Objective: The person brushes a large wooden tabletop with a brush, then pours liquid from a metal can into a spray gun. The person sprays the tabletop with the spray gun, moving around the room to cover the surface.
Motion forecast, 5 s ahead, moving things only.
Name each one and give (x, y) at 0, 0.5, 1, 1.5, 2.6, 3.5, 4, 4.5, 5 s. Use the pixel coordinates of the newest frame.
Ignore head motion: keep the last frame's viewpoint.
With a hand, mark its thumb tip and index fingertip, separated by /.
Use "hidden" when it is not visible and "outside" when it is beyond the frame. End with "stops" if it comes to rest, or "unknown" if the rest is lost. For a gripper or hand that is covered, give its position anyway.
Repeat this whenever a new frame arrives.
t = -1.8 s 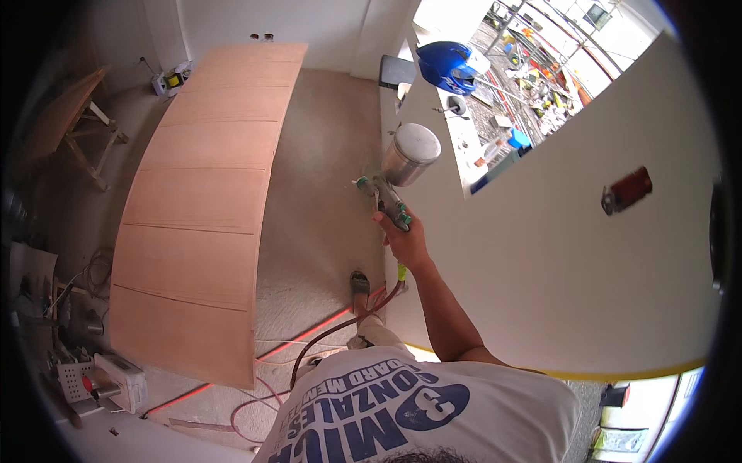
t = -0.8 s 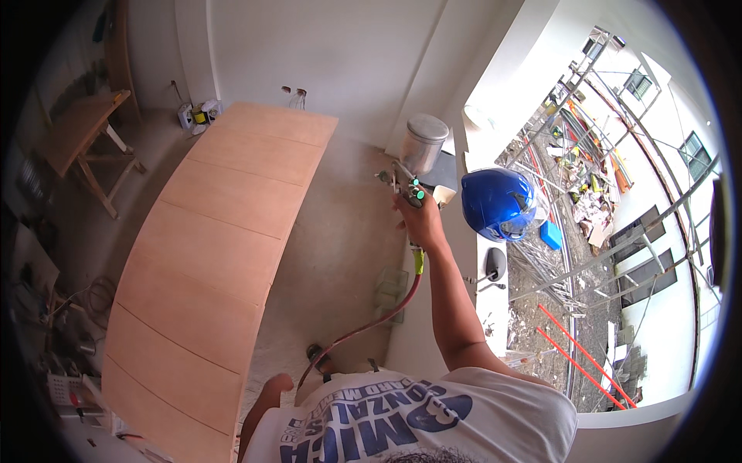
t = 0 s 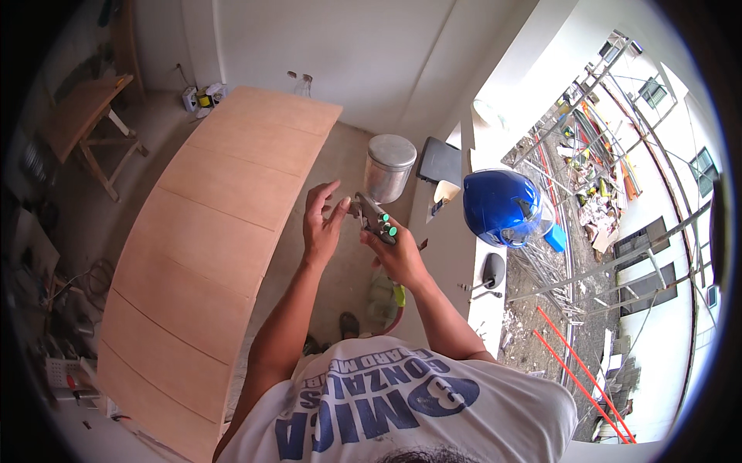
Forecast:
metal spray gun with cup: (376, 206) (374, 213) (409, 185) (424, 173) (378, 225) (402, 214) (409, 215) (406, 215) (404, 219)
dark red air hose: (397, 315) (401, 327) (403, 319) (401, 318) (372, 334) (379, 325) (379, 329) (379, 331) (379, 335)
left hand: (346, 197)/(347, 189) (373, 240)/(377, 228) (353, 230)/(352, 215) (387, 249)/(399, 249) (353, 270)/(375, 272) (383, 284)/(392, 287) (385, 287)/(394, 291) stops
right hand: (363, 235)/(369, 212) (356, 247)/(359, 239) (390, 212)/(394, 201) (404, 196)/(409, 197) (361, 251)/(363, 244) (379, 239)/(390, 220) (386, 238)/(394, 226) (383, 241)/(390, 234) (380, 247)/(387, 240)

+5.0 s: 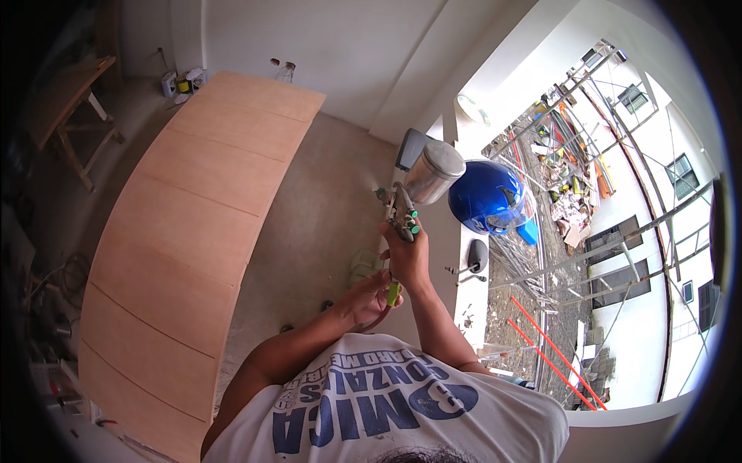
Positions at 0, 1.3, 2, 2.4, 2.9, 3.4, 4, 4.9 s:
metal spray gun with cup: (407, 201) (407, 199) (415, 211) (418, 211) (428, 193) (410, 147) (378, 111) (360, 108)
dark red air hose: (383, 315) (383, 315) (391, 324) (391, 324) (390, 313) (378, 263) (340, 241) (354, 156)
left hand: (385, 271)/(395, 276) (385, 270)/(396, 276) (408, 227)/(416, 218) (412, 223)/(420, 212) (375, 286)/(386, 275) (339, 255)/(341, 246) (319, 273)/(313, 279) (321, 208)/(317, 206)
right hand: (384, 227)/(389, 221) (383, 226)/(390, 221) (383, 235)/(388, 226) (388, 232)/(398, 212) (406, 214)/(408, 210) (394, 161)/(396, 163) (370, 117)/(374, 115) (356, 112)/(359, 108)

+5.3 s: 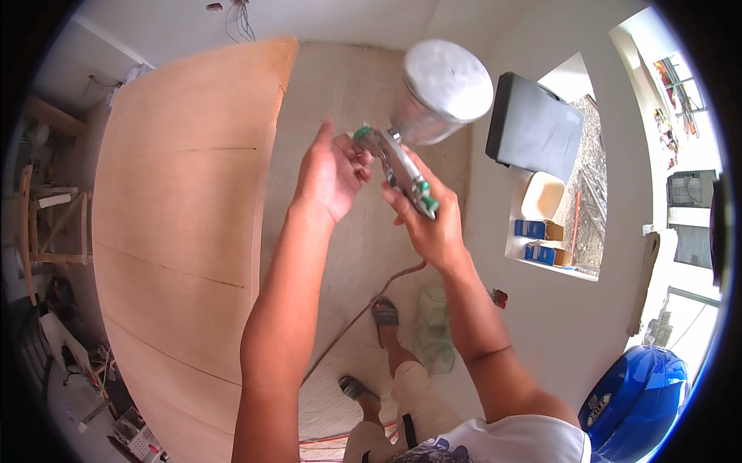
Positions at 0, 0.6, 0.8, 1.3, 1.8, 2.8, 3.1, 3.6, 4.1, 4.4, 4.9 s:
metal spray gun with cup: (399, 153) (426, 189) (430, 163) (385, 94) (365, 80) (370, 327) (397, 341) (365, 252) (345, 277) (341, 224) (335, 401)
dark red air hose: (373, 297) (381, 311) (391, 315) (405, 255) (395, 272) (391, 433) (406, 435) (397, 390) (383, 355) (364, 331) (364, 406)
left hand: (333, 122)/(367, 133) (360, 149)/(392, 163) (364, 176)/(396, 183) (399, 290)/(396, 263) (396, 298)/(391, 298) (358, 359)/(362, 350) (391, 367)/(403, 366) (375, 352)/(375, 326) (380, 403)/(376, 402) (355, 405)/(353, 407) (314, 443)/(312, 444)
right hand: (386, 193)/(400, 148) (407, 235)/(425, 187) (409, 202)/(426, 159) (370, 127)/(380, 91) (353, 110)/(367, 77) (358, 351)/(368, 307) (376, 366)/(385, 327) (352, 286)/(363, 247) (339, 309)/(344, 267) (330, 254)/(342, 212) (340, 419)/(336, 395)

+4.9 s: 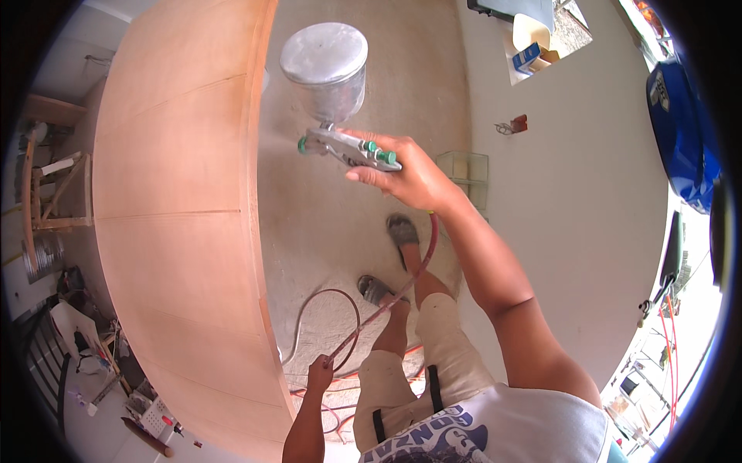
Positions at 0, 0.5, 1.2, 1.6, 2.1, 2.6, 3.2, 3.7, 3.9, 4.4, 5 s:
metal spray gun with cup: (340, 137) (329, 65) (330, 205) (333, 316) (325, 284) (331, 386) (343, 389) (352, 443) (352, 450) (351, 444) outside
dark red air hose: (392, 301) (370, 274) (388, 331) (394, 374) (383, 353) (403, 400) (395, 397) (400, 441) (404, 443) (385, 439) (394, 448)
left hand: (332, 360)/(330, 362) (347, 365)/(346, 375) (356, 413)/(353, 415) (351, 427)/(347, 426) (353, 426)/(350, 425) (358, 442)/(354, 439) (368, 455)/(366, 455) outside outside outside outside
right hand: (349, 177)/(341, 135) (319, 95)/(328, 62) (322, 239)/(326, 197) (343, 341)/(336, 310) (322, 311)/(325, 277) (346, 400)/(332, 384) (342, 403)/(340, 384) (364, 451)/(353, 443) (364, 456)/(352, 449) (350, 450)/(349, 441) outside/(351, 461)

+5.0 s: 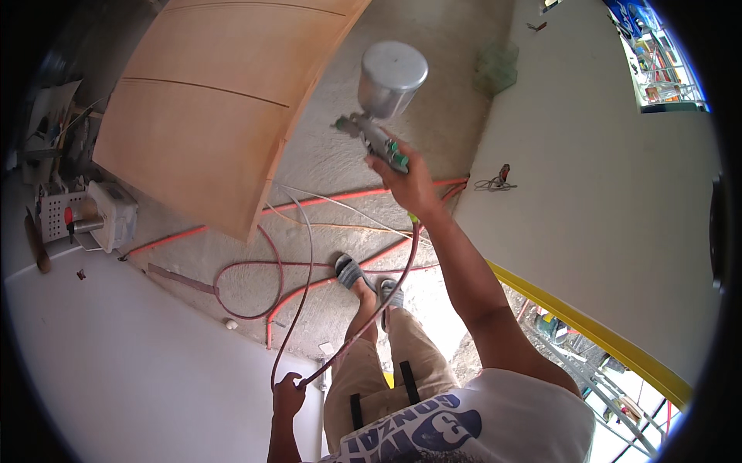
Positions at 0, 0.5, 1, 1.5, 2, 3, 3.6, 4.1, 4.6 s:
metal spray gun with cup: (376, 130) (334, 240) (347, 219) (298, 392) (124, 445) hidden hidden hidden hidden
dark red air hose: (377, 313) (380, 350) (384, 339) (384, 404) outside (66, 343) hidden (34, 126) hidden
left hand: (304, 384)/(299, 378) (320, 406)/(314, 404) (346, 416)/(341, 414) (344, 440)/(332, 430) (207, 440)/(213, 425) (41, 310)/(45, 296) unknown
right hand: (368, 163)/(374, 134) (341, 268)/(333, 234) (339, 253)/(345, 219) (324, 414)/(305, 384) outside/(120, 434) unknown

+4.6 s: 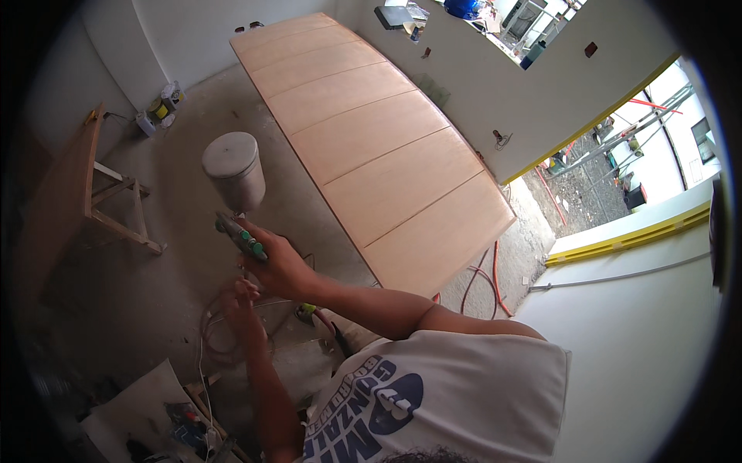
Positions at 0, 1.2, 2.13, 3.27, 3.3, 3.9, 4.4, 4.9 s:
metal spray gun with cup: (239, 222) (236, 18) (279, 266) (359, 311) (361, 315) (307, 240) (369, 298) (299, 206)
dark red air hose: (272, 302) (197, 73) (252, 195) (268, 237) (268, 238) (235, 205) (271, 224) (234, 177)
left hand: (241, 285)/(243, 278) (205, 116)/(221, 118) (262, 137)/(263, 131) (258, 178)/(259, 167) (260, 179)/(260, 168) (250, 151)/(251, 143) (258, 163)/(257, 155) (247, 122)/(251, 119)
right hand: (243, 256)/(239, 215) (218, 27)/(241, 18) (270, 248)/(279, 266) (349, 293)/(360, 308) (356, 298)/(366, 313) (292, 230)/(302, 240) (367, 285)/(373, 298) (288, 193)/(298, 207)

